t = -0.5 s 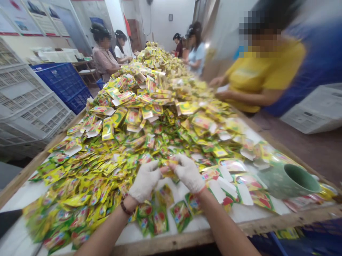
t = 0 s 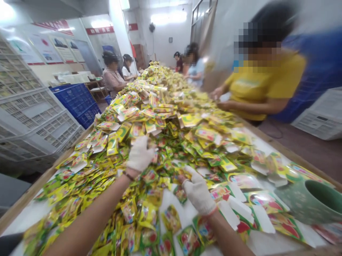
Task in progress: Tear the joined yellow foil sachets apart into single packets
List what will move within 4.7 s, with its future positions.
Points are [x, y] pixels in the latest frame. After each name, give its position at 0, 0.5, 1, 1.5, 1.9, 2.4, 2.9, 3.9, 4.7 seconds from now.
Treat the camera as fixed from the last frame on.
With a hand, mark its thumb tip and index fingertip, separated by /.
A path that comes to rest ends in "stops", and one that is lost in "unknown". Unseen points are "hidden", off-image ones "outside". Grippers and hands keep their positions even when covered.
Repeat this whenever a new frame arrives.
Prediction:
small yellow-green carton: hidden [144, 156] [157, 189] [165, 193] [166, 192] [193, 225] [193, 245] stops
yellow-green foil sachet: [183, 178] [182, 174] [181, 175] [176, 182] hidden hidden hidden hidden hidden
yellow-green foil sachet: hidden hidden hidden hidden hidden hidden [179, 191] [172, 182] [179, 182]
left hand: [155, 147]/[152, 144] [150, 169]/[146, 177] [153, 196]/[154, 179] [160, 198]/[163, 183] [163, 197]/[164, 180] [188, 230]/[189, 211] [170, 215]/[169, 209] [167, 177]/[164, 181] [142, 179]/[145, 175]
right hand: [178, 175]/[177, 169] [178, 173]/[176, 168] [177, 174]/[177, 174] [174, 185]/[177, 187] [175, 187]/[171, 186] [192, 192]/[197, 204] [182, 194]/[181, 184] [173, 183]/[172, 175] [179, 178]/[176, 171]

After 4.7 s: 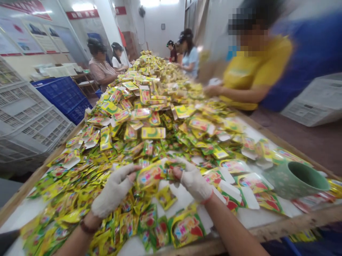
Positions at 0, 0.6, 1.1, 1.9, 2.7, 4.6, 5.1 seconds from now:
small yellow-green carton: [151, 176] [161, 187] [165, 187] [164, 191] outside outside outside
yellow-green foil sachet: [172, 171] [171, 178] hidden hidden hidden hidden hidden
left hand: [136, 170]/[139, 166] [155, 190]/[158, 174] [159, 190]/[162, 175] [164, 190]/[162, 174] outside unknown
right hand: [172, 167]/[170, 161] [170, 173]/[169, 173] [171, 175]/[168, 171] [168, 187]/[168, 191] outside outside outside

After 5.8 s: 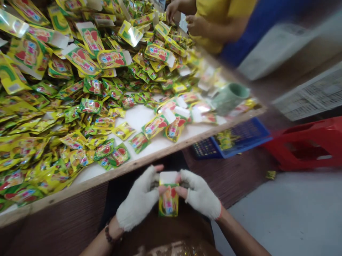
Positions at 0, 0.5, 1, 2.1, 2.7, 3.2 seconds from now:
small yellow-green carton: [156, 126] [156, 126] [156, 126] [163, 198] [164, 202] [166, 203]
left hand: [166, 186]/[163, 170] [170, 183]/[169, 187] [169, 192]/[171, 188] [157, 194]/[160, 176] [159, 189]/[157, 178] [161, 192]/[165, 189]
right hand: [173, 188]/[174, 183] [174, 182]/[171, 185] [185, 187]/[177, 187] [169, 188]/[167, 187] [169, 184]/[166, 185] [173, 189]/[164, 188]

